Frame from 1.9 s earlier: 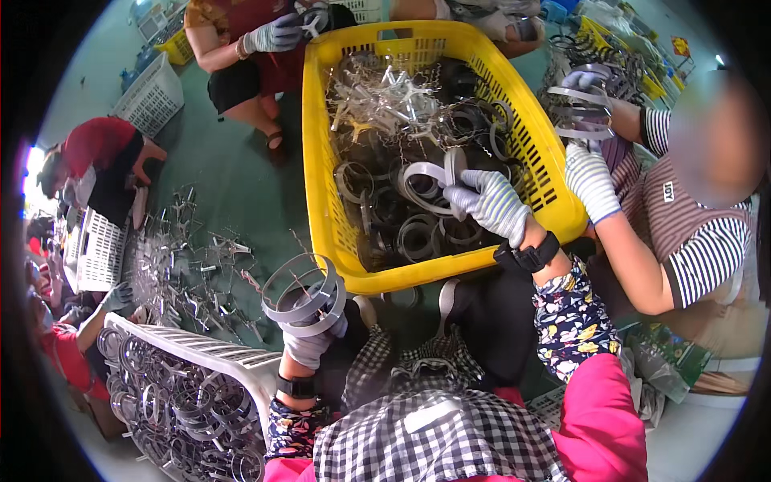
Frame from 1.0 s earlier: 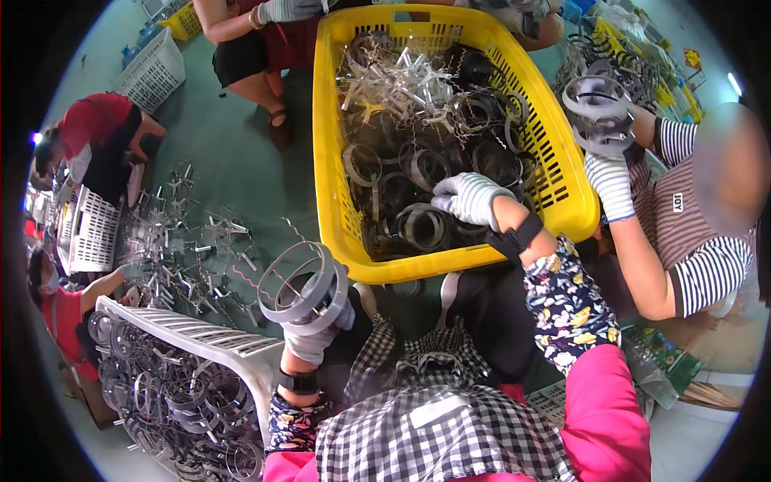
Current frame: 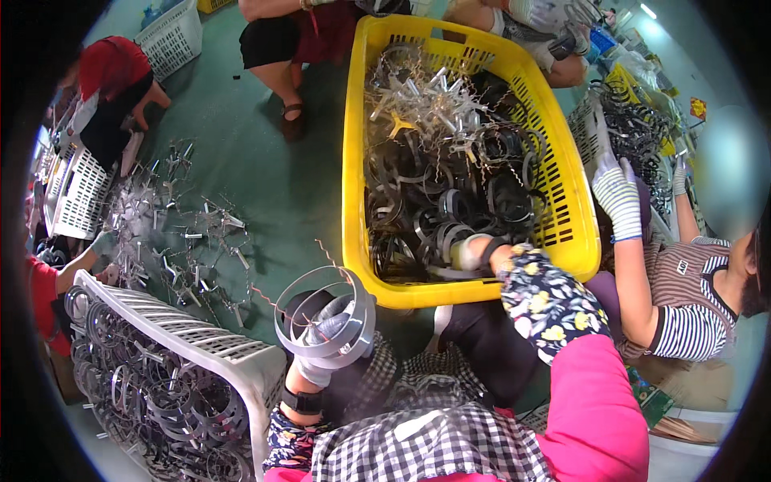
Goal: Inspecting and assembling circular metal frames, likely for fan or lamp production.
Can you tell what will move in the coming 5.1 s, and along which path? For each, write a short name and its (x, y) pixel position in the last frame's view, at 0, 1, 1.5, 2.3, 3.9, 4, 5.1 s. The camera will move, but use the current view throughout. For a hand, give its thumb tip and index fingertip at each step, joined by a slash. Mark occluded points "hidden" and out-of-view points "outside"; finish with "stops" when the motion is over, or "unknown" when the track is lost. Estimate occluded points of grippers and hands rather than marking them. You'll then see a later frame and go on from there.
metal ring frame with wavy prongs: (325, 317) (380, 316) (379, 310) (378, 310) (404, 336) (397, 335) hidden
grey metal ring: (455, 242) (451, 276) (464, 298) (475, 303) (417, 326) (417, 325) hidden
left hand: (333, 322)/(359, 300) (401, 313)/(415, 290) (393, 309)/(384, 280) (392, 303)/(371, 271) (406, 333)/(390, 291) (404, 331)/(391, 289) (158, 373)/(154, 339)
right hand: (447, 269)/(441, 252) (457, 277)/(456, 252) (508, 259)/(495, 247) (514, 264)/(500, 258) (447, 285)/(434, 275) (447, 288)/(436, 274) (466, 234)/(459, 229)

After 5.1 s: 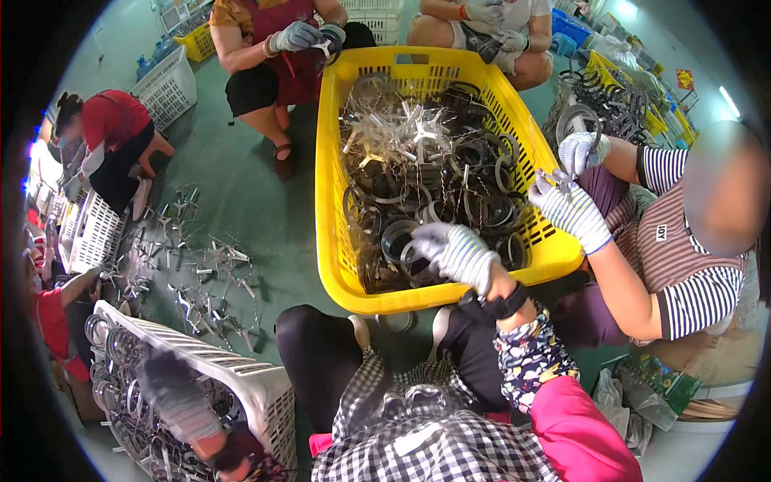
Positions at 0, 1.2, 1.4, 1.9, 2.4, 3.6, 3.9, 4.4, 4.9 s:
three-arm metal bracket with wavy prongs: hidden (354, 337) (363, 376) (311, 363) (310, 362) (332, 312) (339, 326) (355, 319) (363, 353)
grey metal ring: hidden hidden hidden hidden hidden (434, 236) (411, 257) (393, 331) (400, 359)
left hand: (163, 368)/(161, 341) (362, 323)/(346, 308) (355, 378)/(369, 364) (302, 356)/(315, 342) (300, 350)/(316, 341) (332, 315)/(314, 284) (332, 315)/(329, 282) (334, 307)/(339, 282) (349, 335)/(359, 301)
right hand: (422, 239)/(418, 236) (391, 326)/(387, 311) (375, 366)/(349, 347) (385, 225)/(378, 210) (411, 264)/(411, 254) (451, 217)/(448, 216) (423, 260)/(421, 252) (388, 353)/(373, 329) (402, 319)/(391, 313)

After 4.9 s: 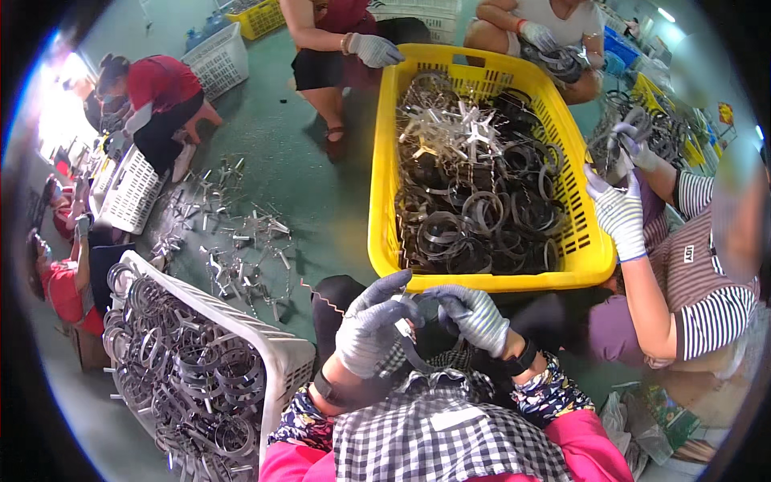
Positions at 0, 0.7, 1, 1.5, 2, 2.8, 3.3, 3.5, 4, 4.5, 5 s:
three-arm metal bracket with wavy prongs: (404, 323) (408, 331) (421, 337) (393, 312) (410, 329) (394, 301) (392, 305) (402, 302) (388, 304) (363, 299) (361, 294)
grey metal ring: (434, 337) (492, 205) (431, 241) (488, 228) (451, 299) (418, 277) (395, 296) (412, 299) (393, 291) (354, 300) (356, 297)
left hand: (393, 303)/(406, 273) (418, 320)/(426, 293) (429, 331)/(437, 294) (399, 294)/(383, 260) (411, 311)/(406, 272) (404, 291)/(387, 254) (396, 289)/(387, 259) (413, 301)/(405, 265) (401, 294)/(409, 289) (362, 292)/(380, 289) (365, 291)/(379, 289)
right hand: (442, 298)/(432, 292) (475, 181)/(450, 189) (460, 207)/(439, 209) (500, 201)/(478, 201) (480, 266)/(483, 245) (441, 304)/(450, 274) (473, 270)/(467, 255) (438, 273)/(426, 262) (427, 298)/(423, 274) (423, 272)/(424, 245) (463, 233)/(460, 231)

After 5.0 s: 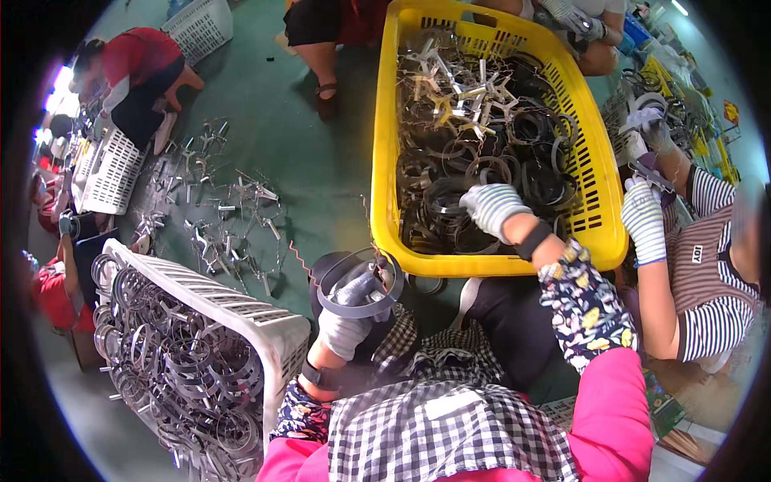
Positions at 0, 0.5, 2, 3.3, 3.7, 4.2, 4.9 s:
three-arm metal bracket with wavy prongs: (364, 280) (396, 296) (404, 299) (365, 286) (339, 266) (338, 256) (404, 281)
grey metal ring: (359, 283) (391, 295) (400, 301) (360, 285) (342, 278) (336, 272) (397, 283)
grey metal ring: (485, 178) (455, 275) (430, 283) (384, 267) (347, 257) (339, 253) (416, 267)
grey metal ring: hidden hidden hidden hidden (444, 197) (470, 184) (541, 234)
left hand: (369, 277)/(384, 272) (404, 290)/(389, 256) (416, 291)/(406, 259) (380, 267)/(353, 237) (351, 265)/(333, 243) (355, 262)/(351, 239) (417, 267)/(411, 235)
right hand: (474, 206)/(469, 204) (495, 249)/(484, 238) (447, 255)/(435, 238) (387, 310)/(395, 278) (452, 201)/(450, 190) (484, 219)/(478, 208) (547, 222)/(538, 214)

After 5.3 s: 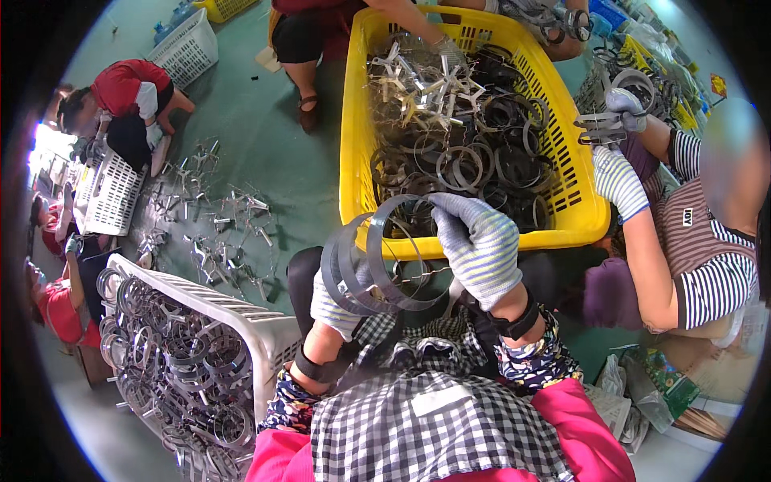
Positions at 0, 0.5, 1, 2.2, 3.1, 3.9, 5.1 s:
three-arm metal bracket with wavy prongs: (367, 280) (370, 282) (366, 283) (155, 339) hidden hidden hidden
grey metal ring: (357, 275) (358, 279) (356, 286) (148, 340) hidden hidden hidden
grey metal ring: (377, 263) (379, 267) (375, 275) (136, 335) hidden hidden hidden
grey metal ring: (414, 251) (412, 254) (397, 262) (124, 329) hidden hidden hidden
three-arm metal bracket with wavy prongs: hidden hidden hidden hidden hidden (473, 63) (332, 265)
left hand: (377, 271)/(369, 246) (376, 274)/(368, 253) (369, 279)/(360, 260) (160, 324)/(160, 319) (210, 266)/(212, 252) (343, 261)/(340, 242) (338, 262)/(350, 249)
right hand: (440, 214)/(439, 202) (438, 221)/(434, 208) (423, 226)/(419, 214) (433, 229)/(427, 225) (428, 204)/(428, 194) (487, 37)/(487, 40) (435, 227)/(433, 219)

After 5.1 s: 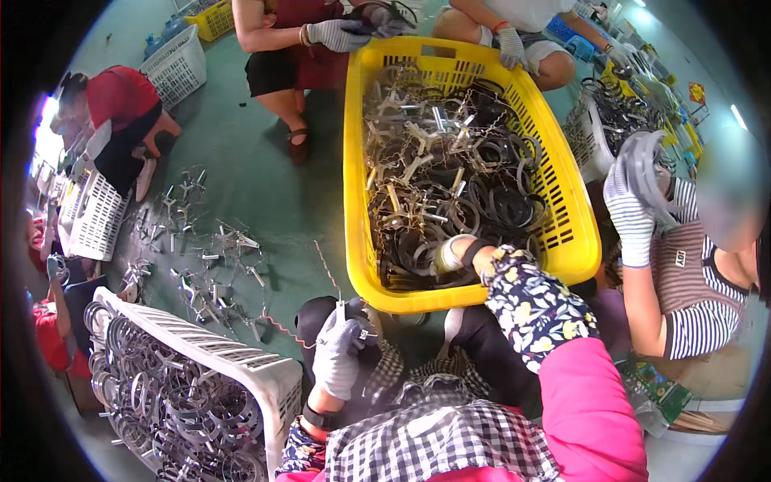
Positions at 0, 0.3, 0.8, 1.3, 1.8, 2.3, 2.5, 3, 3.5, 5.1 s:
three-arm metal bracket with wavy prongs: (341, 323) (350, 318) (350, 303) (359, 315) (367, 327) (379, 330) (360, 320) (343, 326) (366, 355) (397, 356)
grey metal ring: (436, 258) (468, 211) (502, 221) (474, 297) (435, 403) (427, 421) (409, 443) (482, 325) (450, 353) (439, 333)
left hand: (347, 321)/(356, 305) (358, 315)/(366, 301) (368, 307)/(361, 286) (364, 300)/(368, 297) (367, 306)/(376, 309) (369, 308)/(362, 299) (359, 305)/(356, 301) (352, 308)/(352, 300) (377, 347)/(379, 336) (402, 347)/(399, 336)
right hand: (433, 272)/(429, 262) (481, 224)/(476, 206) (536, 210)/(526, 209) (504, 237)/(473, 243) (438, 355)/(423, 343) (419, 366)/(394, 324) (387, 393)/(369, 354) (514, 271)/(489, 263) (421, 325)/(410, 313) (472, 285)/(477, 268)

